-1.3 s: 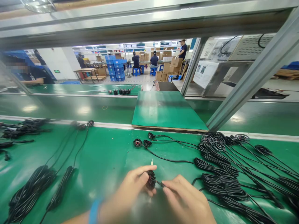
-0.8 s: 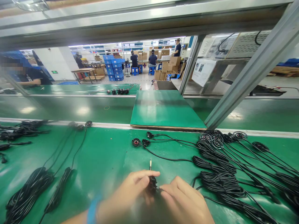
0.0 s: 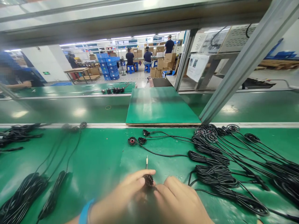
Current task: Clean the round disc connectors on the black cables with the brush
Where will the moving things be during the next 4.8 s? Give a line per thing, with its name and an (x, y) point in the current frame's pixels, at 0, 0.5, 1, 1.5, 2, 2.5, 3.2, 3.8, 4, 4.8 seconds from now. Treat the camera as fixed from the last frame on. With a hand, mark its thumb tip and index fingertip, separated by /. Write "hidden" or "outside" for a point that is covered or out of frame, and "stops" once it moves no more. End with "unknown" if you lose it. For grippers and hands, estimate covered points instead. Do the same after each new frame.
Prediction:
black cable with round disc connector: (148, 181) (149, 184) (150, 184) (146, 182) (145, 183) (145, 183) (144, 183) (143, 183) stops
left hand: (147, 179)/(154, 173) (154, 189)/(158, 178) (148, 181)/(155, 176) (150, 186)/(154, 179) (147, 187)/(152, 182) (152, 185)/(153, 181) (149, 181)/(151, 182) (148, 186)/(149, 181) (149, 185)/(148, 185) (149, 189)/(151, 189)
right hand: (159, 192)/(159, 197) (159, 193)/(163, 204) (157, 193)/(157, 199) (154, 196)/(155, 203) (155, 195)/(155, 204) (154, 196)/(154, 203) (152, 193)/(152, 196) (154, 191)/(152, 192) (154, 192)/(152, 196) (155, 191)/(154, 196)

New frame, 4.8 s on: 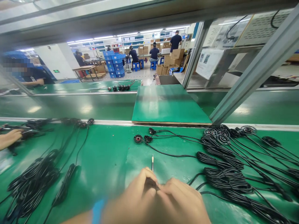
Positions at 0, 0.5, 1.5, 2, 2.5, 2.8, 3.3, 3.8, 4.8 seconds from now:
black cable with round disc connector: (150, 184) (152, 182) (152, 177) (152, 174) (148, 173) (149, 176) (148, 175) (149, 180) (149, 180)
thin black brush with pale ends: (152, 167) (152, 167) (153, 169) (178, 159) (164, 185) (167, 176) (172, 177) (164, 178) (164, 180)
left hand: (157, 189)/(158, 188) (162, 191)/(158, 182) (164, 223)/(166, 195) (158, 180)/(157, 164) (157, 180)/(153, 170) (157, 183)/(154, 173) (157, 181)/(154, 172) (161, 186)/(157, 179) (157, 191)/(155, 180)
right hand: (162, 191)/(160, 195) (161, 185)/(162, 194) (158, 174)/(159, 173) (174, 161)/(170, 164) (164, 185)/(158, 181) (160, 177)/(156, 177) (164, 176)/(159, 174) (159, 176)/(151, 181) (159, 179)/(152, 183)

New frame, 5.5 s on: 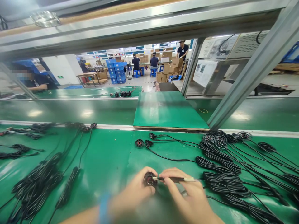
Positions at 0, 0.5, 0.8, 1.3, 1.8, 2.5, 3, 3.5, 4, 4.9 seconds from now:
thin black brush with pale ends: (174, 179) (165, 182) (165, 188) (175, 180) (168, 183) (167, 184) (177, 173) (164, 181) (177, 172) (179, 166)
left hand: (160, 191)/(156, 179) (159, 187)/(154, 178) (160, 186)/(154, 177) (160, 185)/(156, 177) (161, 187)/(157, 180) (165, 194)/(160, 186) (162, 188)/(157, 179) (161, 190)/(157, 181) (161, 190)/(157, 178) (153, 178)/(153, 176)
right hand: (167, 179)/(162, 179) (158, 180)/(154, 183) (160, 186)/(154, 187) (166, 177)/(161, 181) (162, 183)/(154, 182) (161, 186)/(155, 187) (165, 174)/(161, 176) (159, 179)/(152, 182) (167, 172)/(163, 174) (172, 169)/(168, 171)

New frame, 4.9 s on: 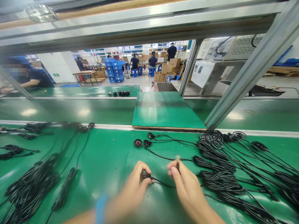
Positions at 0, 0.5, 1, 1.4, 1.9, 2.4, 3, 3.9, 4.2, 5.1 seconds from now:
black cable with round disc connector: (145, 175) (150, 185) (149, 196) (148, 207) stops
black cable with round disc connector: (138, 143) (138, 143) (138, 143) (140, 146) (138, 154) (151, 169) (154, 179) (150, 172) stops
thin black brush with pale ends: (178, 166) (171, 167) (165, 167) (161, 168) stops
left hand: (152, 178)/(152, 176) (152, 188)/(157, 189) (141, 165)/(145, 161) (142, 151)/(142, 143) (142, 157)/(145, 151) (152, 178)/(154, 161) (151, 178)/(161, 171) (148, 168)/(155, 163) (148, 169)/(155, 163) (153, 172)/(156, 168)
right hand: (171, 169)/(167, 170) (160, 191)/(157, 192) (158, 188)/(160, 193) (178, 160)/(174, 155) (175, 165)/(176, 170) (165, 187)/(157, 177) (165, 193)/(155, 182) (163, 180)/(159, 185) (166, 181)/(162, 183) (169, 187)/(161, 184)

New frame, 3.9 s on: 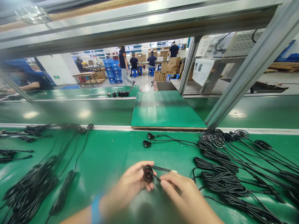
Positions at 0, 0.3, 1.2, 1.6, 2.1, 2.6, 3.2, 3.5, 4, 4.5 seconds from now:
black cable with round disc connector: (148, 174) (148, 174) (147, 173) (150, 182) (151, 180) (151, 182) (152, 182) (150, 182) stops
left hand: (146, 170)/(154, 164) (146, 171)/(154, 164) (151, 174)/(155, 169) (148, 173)/(158, 175) (148, 173)/(158, 173) (150, 173)/(159, 176) (150, 176)/(157, 173) (152, 181)/(156, 177) (148, 180)/(155, 177) (149, 182)/(155, 180)
right hand: (162, 182)/(158, 188) (165, 183)/(161, 186) (168, 190)/(160, 186) (165, 193)/(159, 191) (163, 190)/(160, 193) (164, 187)/(161, 191) (163, 189)/(160, 195) (161, 192)/(158, 197) (161, 193)/(156, 193) (161, 195)/(155, 196)

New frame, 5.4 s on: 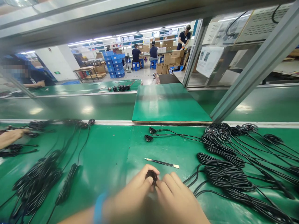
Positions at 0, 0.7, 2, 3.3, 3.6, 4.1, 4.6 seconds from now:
left hand: (154, 177)/(159, 175) (158, 188)/(162, 185) (155, 179)/(155, 170) (153, 178)/(153, 171) (153, 179)/(154, 174) (155, 179)/(154, 176) (154, 184)/(158, 186)
right hand: (161, 188)/(159, 196) (158, 191)/(160, 198) (160, 183)/(161, 193) (157, 183)/(159, 190) (155, 183)/(160, 193) (155, 183)/(160, 192) (161, 186)/(161, 190)

